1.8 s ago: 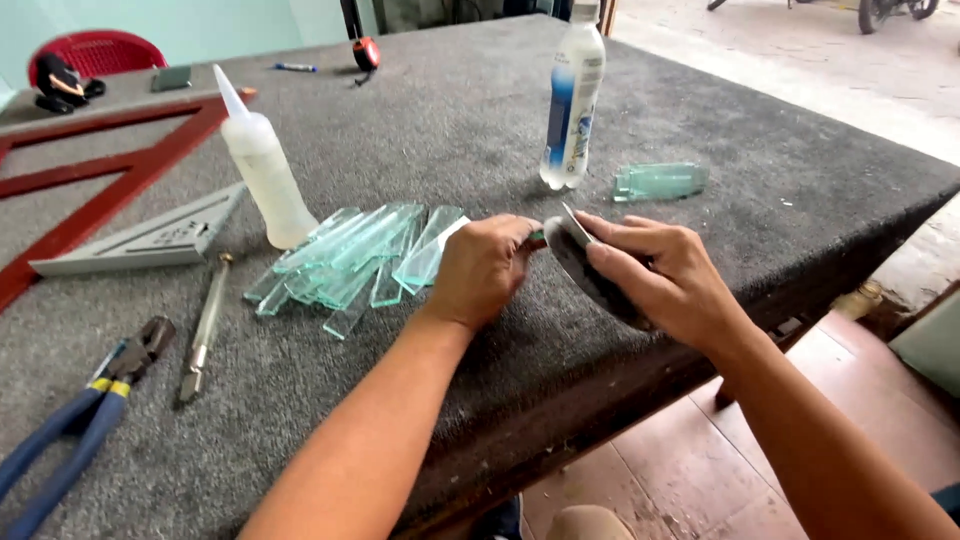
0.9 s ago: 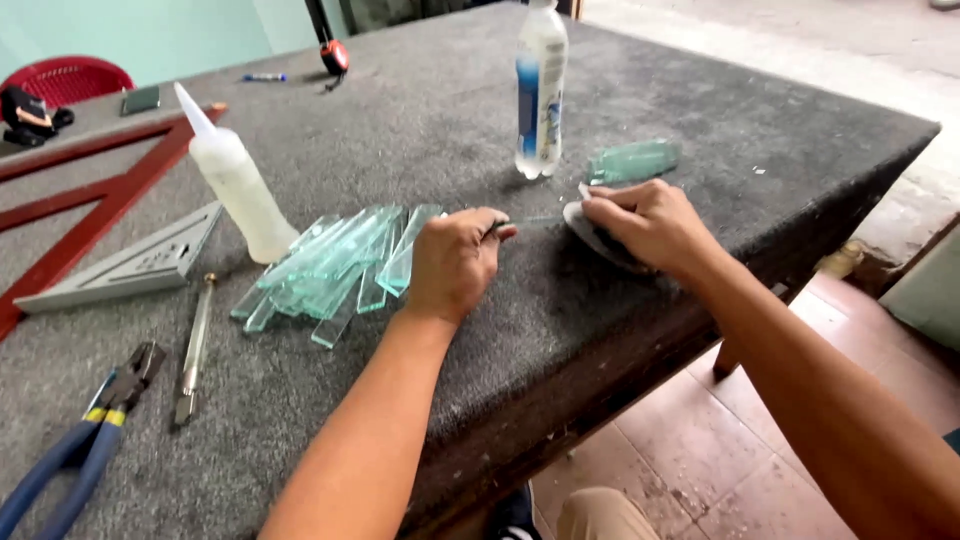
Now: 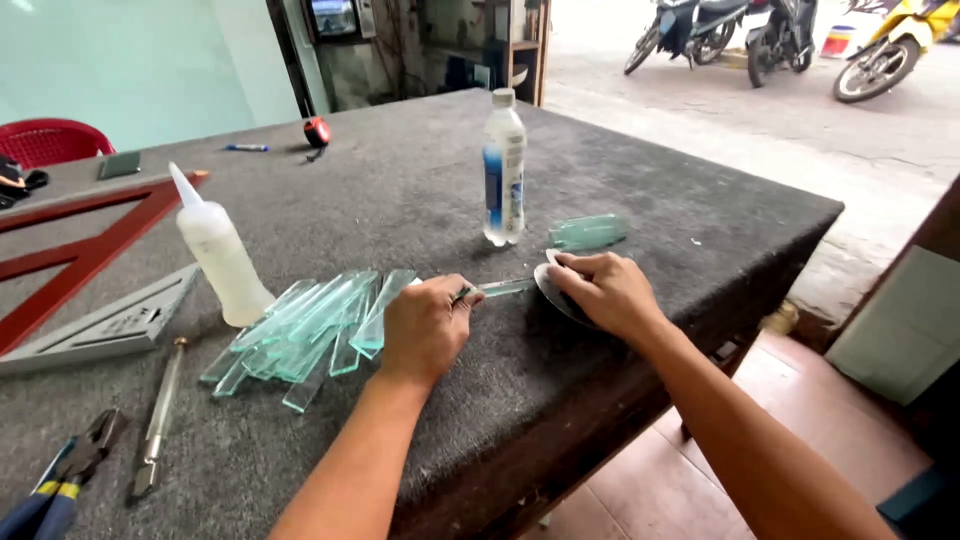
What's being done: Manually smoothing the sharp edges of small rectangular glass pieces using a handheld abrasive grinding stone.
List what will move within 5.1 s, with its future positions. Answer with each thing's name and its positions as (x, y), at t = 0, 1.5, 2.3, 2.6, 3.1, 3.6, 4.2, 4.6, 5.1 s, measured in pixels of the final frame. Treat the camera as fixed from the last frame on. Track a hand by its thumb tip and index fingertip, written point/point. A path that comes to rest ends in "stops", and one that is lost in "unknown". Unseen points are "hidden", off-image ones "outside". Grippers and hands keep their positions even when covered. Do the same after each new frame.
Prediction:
round abrasive grinding disc: (567, 291) (500, 313) (503, 316) (529, 309) (531, 303) (539, 300) (515, 307) (508, 307) (566, 280)
small rectangular glass strip: (501, 288) (477, 306) (483, 310) (492, 300) (491, 299) (489, 299) (476, 311) (467, 315) (474, 274)
left hand: (471, 297)/(469, 307) (466, 302)/(473, 319) (486, 297)/(484, 319) (470, 313)/(473, 323) (467, 312)/(473, 323) (470, 317)/(474, 320) (468, 310)/(477, 319) (465, 304)/(470, 317) (468, 273)/(464, 267)
right hand: (549, 267)/(554, 254) (503, 331)/(494, 303) (510, 324)/(495, 291) (525, 298)/(516, 283) (524, 295)/(519, 287) (530, 284)/(525, 263) (518, 314)/(509, 285) (516, 323)/(505, 296) (586, 250)/(579, 235)

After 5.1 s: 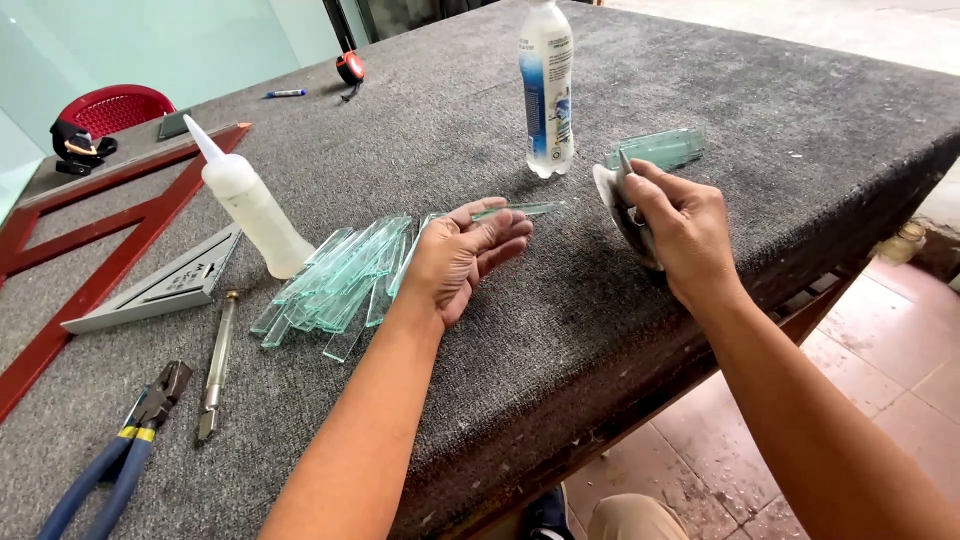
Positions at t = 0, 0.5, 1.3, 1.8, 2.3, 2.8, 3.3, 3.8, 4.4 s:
round abrasive grinding disc: (627, 213) (577, 223) (535, 235) (569, 215) (568, 202) (540, 220) (590, 216) (598, 200) (561, 202)
small rectangular glass strip: (518, 212) (521, 220) (503, 238) (518, 227) (521, 228) (500, 234) (511, 218) (487, 206) (520, 196)
left hand: (510, 211)/(507, 204) (517, 221)/(524, 233) (519, 252)/(505, 259) (516, 227)/(521, 249) (515, 228)/(521, 253) (504, 231)/(511, 254) (480, 194)/(498, 217) (487, 184)/(488, 194) (530, 202)/(542, 215)
right hand: (653, 176)/(644, 157) (589, 239)/(577, 188) (547, 253)/(530, 196) (562, 221)/(560, 192) (558, 212)/(565, 187) (542, 242)/(541, 201) (591, 185)/(583, 201) (610, 195)/(607, 146) (557, 229)/(565, 164)

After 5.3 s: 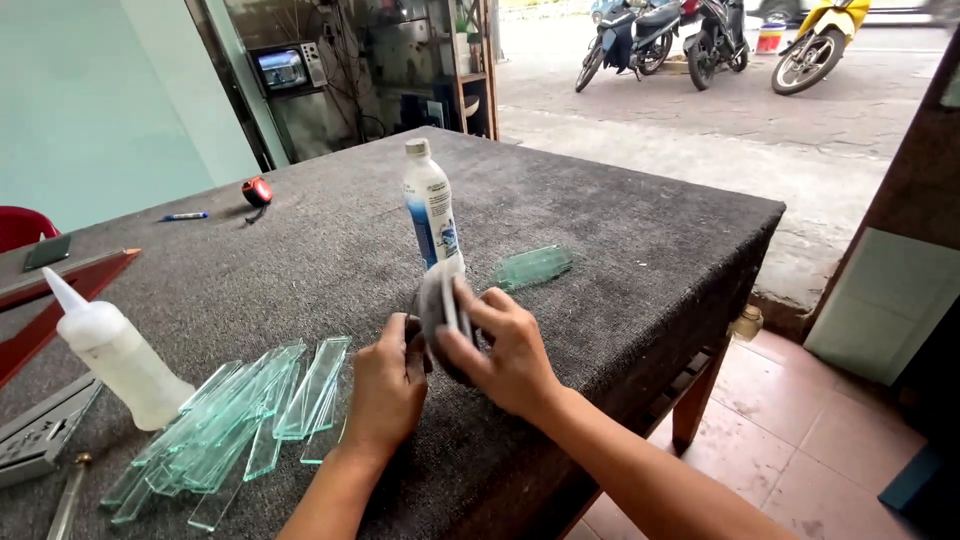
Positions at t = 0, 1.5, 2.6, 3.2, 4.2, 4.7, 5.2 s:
round abrasive grinding disc: (447, 318) (462, 315) (436, 335) (416, 381) (400, 397) (395, 402) (449, 340)
small rectangular glass strip: (415, 330) (414, 328) (401, 338) (313, 343) (296, 352) (296, 355) (321, 336)
left hand: (432, 338)/(435, 344) (408, 329)/(412, 343) (403, 337)/(407, 342) (289, 309)/(296, 315) (252, 329)/(298, 328) (250, 332)/(296, 334) (255, 318)/(311, 300)
right hand: (444, 331)/(455, 278) (457, 337)/(464, 281) (435, 369)/(437, 314) (423, 433)/(402, 360) (413, 445)/(387, 388) (412, 451)/(383, 397) (451, 355)/(456, 292)

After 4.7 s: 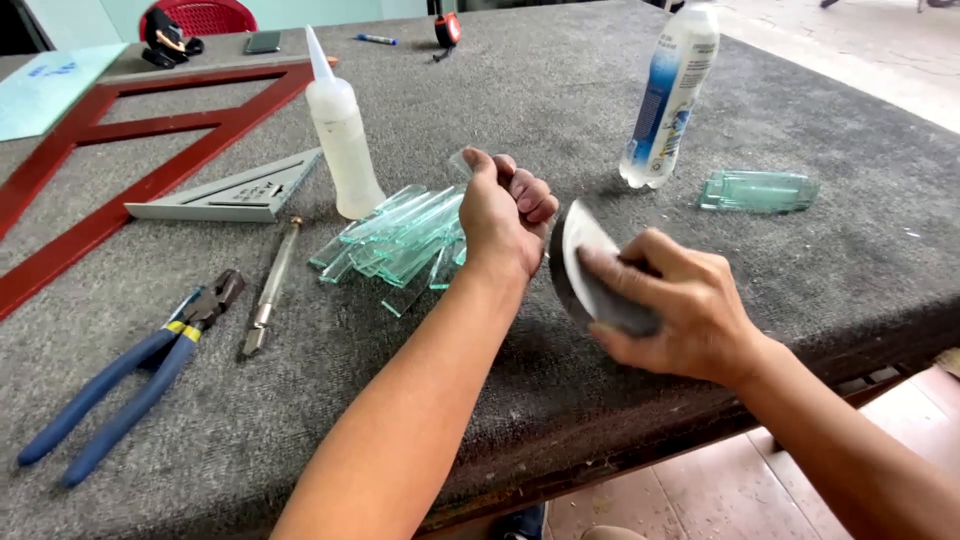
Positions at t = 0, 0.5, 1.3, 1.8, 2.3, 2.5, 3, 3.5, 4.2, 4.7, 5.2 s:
round abrasive grinding disc: (593, 270) (672, 228) (599, 270) (627, 239) (603, 256) (593, 254) (603, 263) (622, 237) (779, 208) (921, 220) (922, 205)
small rectangular glass strip: (495, 192) (521, 182) (502, 186) (506, 194) (502, 186) (517, 197) (491, 199) (503, 192) (485, 155) hidden hidden
left hand: (460, 154)/(504, 170) (466, 142)/(527, 140) (495, 157)/(511, 158) (486, 159)/(498, 158) (499, 165)/(509, 164) (496, 172)/(502, 175) (472, 168)/(497, 166) (471, 155)/(499, 154) (497, 169)/(474, 131) (717, 232)/(691, 198) (721, 204)/(699, 188)
right hand: (591, 324)/(582, 260) (671, 245)/(702, 177) (599, 318)/(593, 249) (614, 270)/(632, 207) (600, 299)/(598, 237) (586, 306)/(581, 246) (587, 317)/(591, 247) (609, 278)/(627, 208) (817, 200)/(817, 148) outside outside

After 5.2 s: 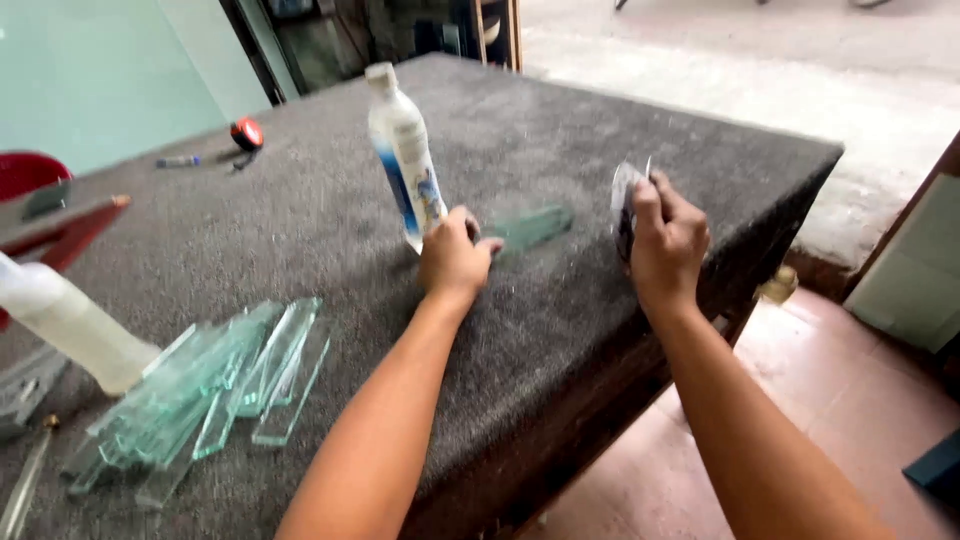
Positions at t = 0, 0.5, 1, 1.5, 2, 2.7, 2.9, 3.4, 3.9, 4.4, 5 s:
round abrasive grinding disc: (629, 213) (623, 209) (627, 229) (501, 267) (394, 285) (397, 289) (381, 314) (395, 282) (410, 280) (413, 292) (386, 298)
small rectangular glass strip: (521, 243) (474, 277) (435, 322) (372, 292) (362, 298) (353, 303) (341, 312) (353, 293) (360, 290) (364, 304) (354, 309)
left hand: (502, 248)/(477, 240) (453, 277)/(446, 273) (428, 333)/(415, 337) (377, 295)/(372, 307) (381, 298)/(377, 313) (366, 299)/(356, 318) (366, 302)/(360, 318) (359, 296)/(350, 319) (367, 299)/(361, 325) (369, 307)/(362, 329) (369, 312)/(358, 323)
right hand: (640, 183)/(651, 173) (627, 189)/(641, 184) (638, 198)/(631, 198) (496, 251)/(502, 209) (394, 283)/(398, 246) (395, 286)/(402, 243) (381, 334)/(372, 274) (395, 283)/(398, 240) (396, 279)/(414, 237) (401, 278)/(417, 250) (389, 295)/(388, 251)

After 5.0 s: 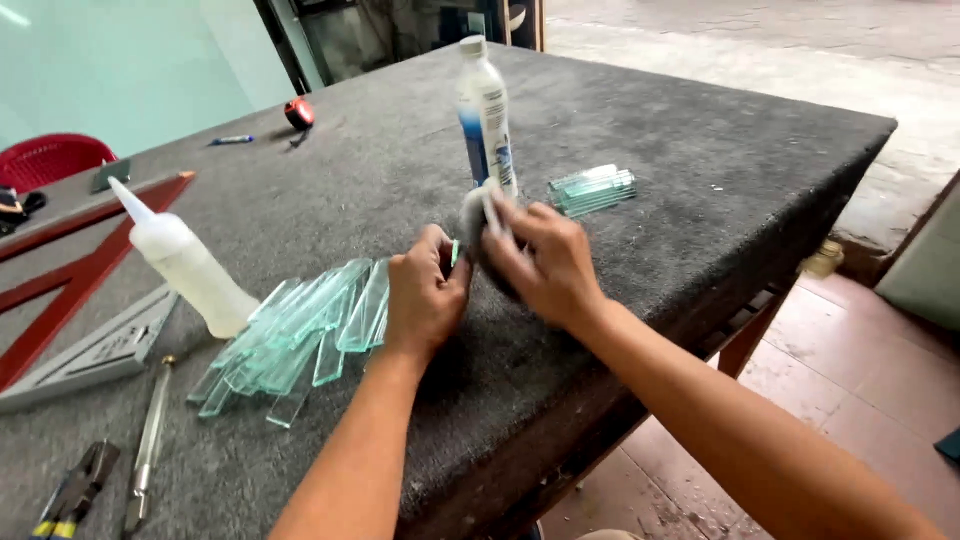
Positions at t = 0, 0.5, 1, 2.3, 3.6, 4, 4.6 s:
round abrasive grinding disc: (489, 240) (552, 221) (529, 223) (458, 263) (451, 267) (461, 262) (456, 261)
small rectangular glass strip: (458, 251) (474, 228) (425, 257) (447, 305) (453, 304) (450, 300) (441, 306)
left hand: (465, 257)/(455, 266) (476, 232)/(472, 250) (406, 218)/(413, 242) (464, 245)/(458, 245) (465, 244)/(475, 256) (459, 236)/(464, 246) (466, 243)/(466, 262)
right hand: (493, 237)/(490, 197) (552, 184)/(554, 181) (542, 205)/(530, 168) (481, 297)/(451, 234) (469, 296)/(444, 237) (477, 300)/(457, 245) (474, 286)/(452, 240)

